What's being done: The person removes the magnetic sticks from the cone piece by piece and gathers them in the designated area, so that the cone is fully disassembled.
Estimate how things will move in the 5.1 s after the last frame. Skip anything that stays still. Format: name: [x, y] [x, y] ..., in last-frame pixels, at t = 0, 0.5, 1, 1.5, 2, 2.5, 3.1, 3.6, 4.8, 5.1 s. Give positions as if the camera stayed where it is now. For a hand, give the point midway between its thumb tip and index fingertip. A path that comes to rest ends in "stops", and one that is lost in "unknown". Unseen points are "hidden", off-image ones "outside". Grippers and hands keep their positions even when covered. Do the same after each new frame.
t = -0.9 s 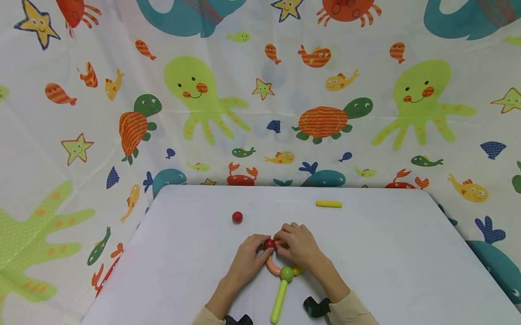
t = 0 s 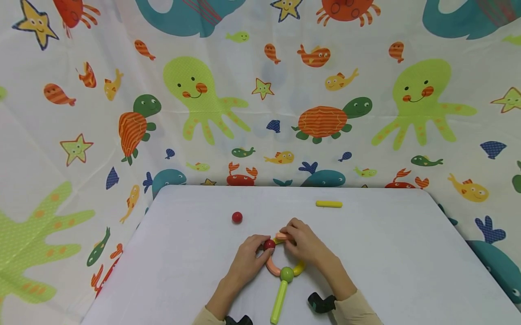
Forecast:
pink straight magnetic stick: [286, 237] [287, 232] [298, 225] [307, 222] [318, 213] [323, 215] [325, 213] [326, 211] [326, 207] [328, 207]
right hand: [278, 240] [281, 236] [292, 229] [301, 224] [313, 215] [318, 214] [324, 213] [326, 212] [324, 210] [322, 206]

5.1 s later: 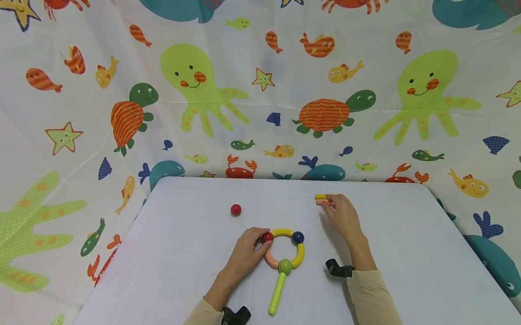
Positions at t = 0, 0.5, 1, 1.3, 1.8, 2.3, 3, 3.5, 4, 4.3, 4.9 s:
lime green straight magnetic stick: [277, 294] [284, 286] [287, 270] [287, 270] [288, 271] [301, 260] [293, 248] [288, 239] [290, 237] stops
yellow curved magnetic stick: [300, 255] [297, 246] [286, 231] [286, 231] [285, 230] [277, 227] [270, 231] [263, 228] stops
chain of magnetic balls and curved sticks: [283, 249] [280, 243] [271, 234] [270, 234] [271, 234] [267, 238] [262, 245] stops
left hand: [266, 238] [262, 236] [252, 231] [253, 231] [256, 233] [258, 232] [266, 238] [271, 241] stops
right hand: [321, 201] [315, 201] [298, 207] [283, 217] [275, 241] [275, 240] [271, 239] [280, 243] stops

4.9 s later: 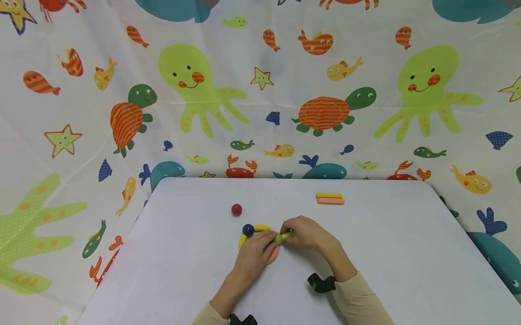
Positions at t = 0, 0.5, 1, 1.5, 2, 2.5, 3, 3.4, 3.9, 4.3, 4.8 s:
lime green straight magnetic stick: [291, 235] [290, 232] [292, 230] [299, 219] [309, 214] [318, 211] [326, 210] [327, 210] [327, 209] [327, 206] [327, 205]
right hand: [278, 241] [279, 236] [281, 233] [289, 219] [303, 217] [312, 211] [322, 211] stops

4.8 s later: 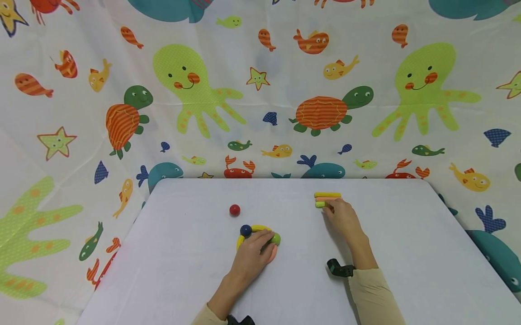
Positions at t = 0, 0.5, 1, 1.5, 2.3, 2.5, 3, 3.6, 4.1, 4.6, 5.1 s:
yellow curved magnetic stick: [261, 227] [261, 227] [261, 227] [262, 229] [269, 234] [275, 236] [281, 239] stops
chain of magnetic balls and curved sticks: [257, 246] [257, 246] [257, 246] [257, 245] [264, 249] [268, 252] [275, 256] [280, 259] stops
left hand: [270, 241] [269, 241] [256, 233] [247, 229] [251, 234] [256, 236] [263, 238] [268, 242] stops
right hand: [321, 207] [320, 208] [315, 205] [306, 204] [293, 210] [290, 212] [279, 220] [265, 239] [269, 242] stops

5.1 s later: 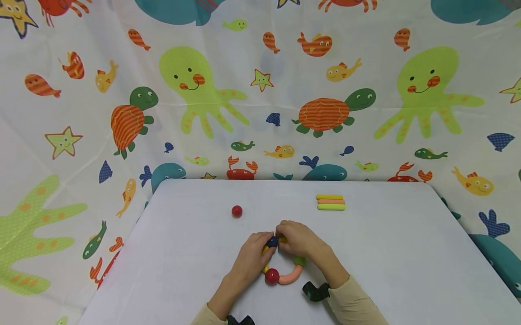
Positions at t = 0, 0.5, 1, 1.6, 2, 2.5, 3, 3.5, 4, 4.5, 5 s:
yellow curved magnetic stick: [283, 240] [284, 239] [297, 238] [302, 239] [301, 238] [301, 236] [300, 236] [296, 236] stops
chain of magnetic balls and curved sticks: [282, 261] [280, 261] [274, 264] [268, 258] [264, 251] [259, 243] [256, 237] [251, 235] stops
left hand: [270, 243] [268, 242] [259, 237] [244, 233] [236, 232] [228, 231] [225, 231] [220, 229] [233, 222] [257, 226] [276, 231]
right hand: [273, 244] [275, 243] [283, 234] [291, 231] [294, 229] [297, 226] [298, 226] [294, 226] [291, 225] [289, 228] [285, 238]

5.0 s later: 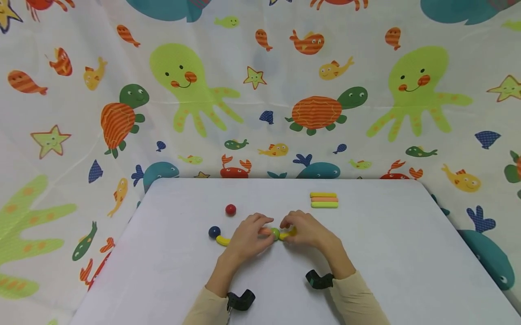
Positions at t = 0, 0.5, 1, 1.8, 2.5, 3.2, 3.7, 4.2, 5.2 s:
yellow curved magnetic stick: [288, 235] [286, 234] [286, 235] [288, 234] [292, 234] [293, 231] [298, 228] [316, 216] [340, 215]
right hand: [278, 236] [278, 240] [276, 239] [279, 238] [286, 237] [289, 235] [294, 231] [311, 220] [337, 219]

